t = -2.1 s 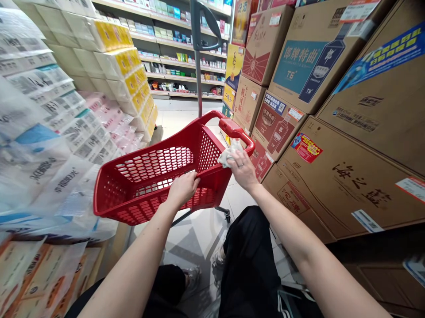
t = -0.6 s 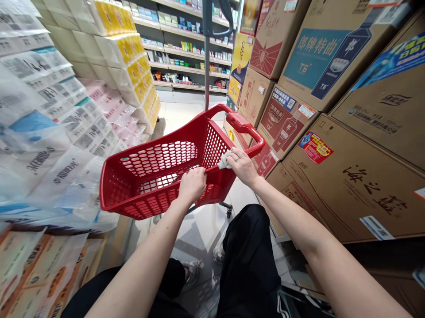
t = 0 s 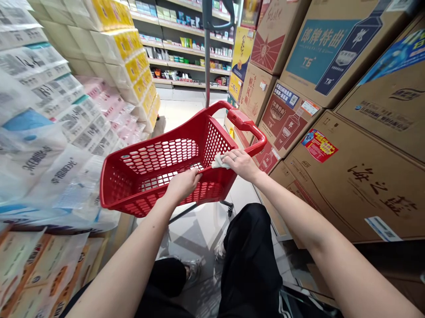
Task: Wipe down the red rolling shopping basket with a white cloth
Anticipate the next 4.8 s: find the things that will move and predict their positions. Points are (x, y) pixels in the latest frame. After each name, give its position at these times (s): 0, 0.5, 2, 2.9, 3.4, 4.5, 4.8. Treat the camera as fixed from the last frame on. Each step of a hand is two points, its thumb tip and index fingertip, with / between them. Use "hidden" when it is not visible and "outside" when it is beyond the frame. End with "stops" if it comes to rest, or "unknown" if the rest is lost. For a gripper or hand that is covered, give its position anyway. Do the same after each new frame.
red rolling shopping basket: (181, 167) (184, 166) (189, 168) (189, 169) (189, 171) (192, 167) (197, 165)
white cloth: (220, 161) (211, 167) (228, 166) (220, 175) (233, 164) (228, 172) (246, 159)
left hand: (202, 175)/(197, 176) (195, 182)/(190, 185) (201, 183)/(197, 185) (201, 184)/(198, 187) (201, 185)/(200, 184) (188, 195)/(190, 196) (194, 191)/(196, 191)
right hand: (226, 163)/(224, 162) (209, 170)/(210, 167) (228, 174)/(226, 170) (215, 172)/(216, 170) (227, 163)/(228, 164) (225, 171)/(220, 168) (246, 155)/(242, 153)

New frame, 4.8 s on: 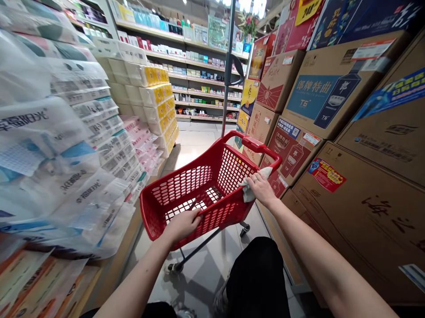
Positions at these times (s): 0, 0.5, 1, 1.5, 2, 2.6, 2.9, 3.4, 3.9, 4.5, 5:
red rolling shopping basket: (205, 190) (205, 189) (204, 189) (202, 188) (202, 187) (200, 190) (199, 190) (199, 189) (199, 190) (199, 188) (194, 187)
white cloth: (252, 185) (234, 199) (257, 180) (224, 205) (223, 202) (223, 197) (226, 199) (213, 208) (231, 196) (215, 205) (210, 201)
left hand: (200, 217)/(202, 217) (203, 215)/(203, 217) (200, 215)/(202, 214) (203, 213)/(204, 210) (200, 214)/(200, 211) (199, 215)/(200, 213) (195, 216)/(196, 217) (195, 217)/(195, 217) (198, 213)/(196, 216) (196, 211)/(195, 215) (175, 221)/(174, 225)
right hand: (252, 182)/(248, 179) (231, 197)/(227, 194) (262, 183)/(258, 174) (225, 206)/(224, 199) unknown

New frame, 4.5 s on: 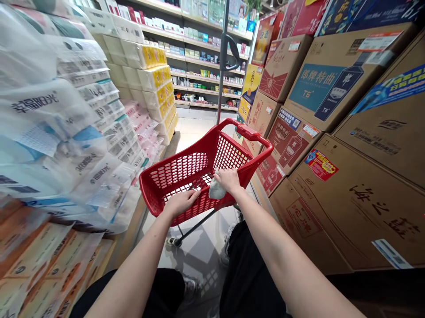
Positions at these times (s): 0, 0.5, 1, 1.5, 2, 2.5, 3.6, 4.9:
red rolling shopping basket: (203, 173) (198, 172) (203, 183) (204, 178) (202, 175) (201, 175) hidden (203, 172)
white cloth: (217, 188) (212, 185) (210, 198) (223, 185) (230, 178) (219, 183) (210, 189) (208, 197)
left hand: (201, 192)/(199, 196) (182, 200)/(181, 205) (183, 211)/(180, 215) (188, 204)/(186, 208) (187, 203)/(185, 207) (190, 200)/(188, 202) unknown
right hand: (215, 175)/(221, 176) (211, 171)/(216, 173) (210, 196)/(213, 189) (224, 184)/(226, 178) (229, 178)/(231, 172) (223, 181)/(221, 178) (214, 185)/(212, 180) (234, 163)/(238, 168)

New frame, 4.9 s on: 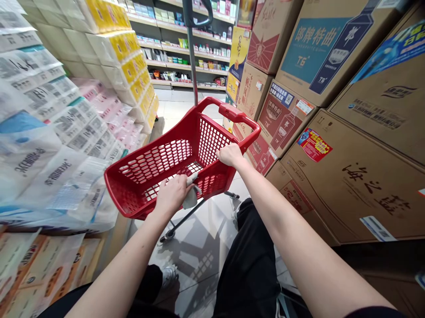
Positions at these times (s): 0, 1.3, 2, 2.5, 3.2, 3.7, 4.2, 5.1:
red rolling shopping basket: (182, 163) (185, 162) (186, 161) stops
white cloth: (190, 190) (174, 194) (196, 184) (169, 202) (168, 200) (186, 189) (176, 196) (158, 210)
left hand: (193, 185)/(186, 181) (160, 188)/(165, 183) (189, 184)/(188, 185) (159, 204)/(160, 200) (158, 203)/(160, 199) (179, 192)/(180, 185) unknown
right hand: (217, 150)/(223, 155) (218, 152)/(222, 157) (220, 152)/(224, 157) (220, 152)/(224, 156) (205, 162)/(213, 165) (204, 162)/(212, 166) (202, 163)/(208, 168) (202, 164)/(209, 169)

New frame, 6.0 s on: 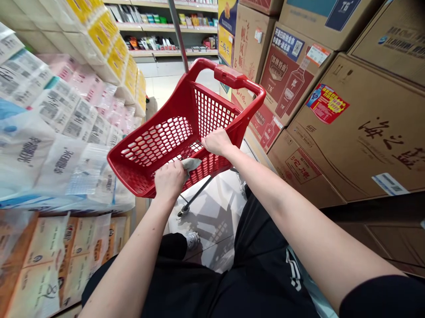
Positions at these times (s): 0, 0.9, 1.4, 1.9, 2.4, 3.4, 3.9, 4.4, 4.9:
red rolling shopping basket: (186, 134) (189, 135) (191, 135) (192, 131) (192, 135) (194, 135) (195, 134) (194, 131) (192, 131)
white cloth: (189, 166) (169, 186) (178, 178) (183, 173) (182, 176) (177, 179) (182, 174) (193, 164) (193, 164)
left hand: (184, 170)/(178, 167) (161, 190)/(160, 183) (178, 180)/(171, 174) (182, 174)/(173, 170) (182, 176)/(173, 174) (174, 180)/(166, 178) (179, 175)/(174, 170) (189, 169)/(185, 164) (190, 169)/(184, 164)
right hand: (202, 138)/(209, 143) (203, 138)/(211, 143) (207, 136)/(213, 141) stops

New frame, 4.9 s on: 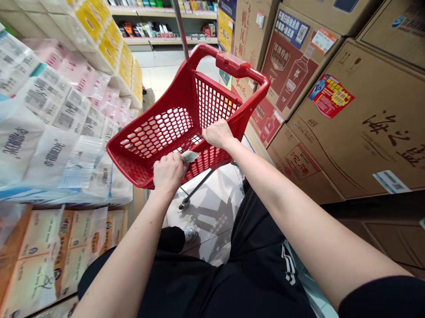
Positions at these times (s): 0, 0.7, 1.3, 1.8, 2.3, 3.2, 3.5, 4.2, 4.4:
white cloth: (188, 159) (194, 154) (196, 153) (166, 178) (176, 171) (176, 164) (175, 162) (174, 171) (174, 173)
left hand: (185, 164)/(179, 158) (190, 157)/(185, 154) (192, 158)/(185, 155) (162, 182)/(157, 179) (175, 173)/(167, 173) unknown

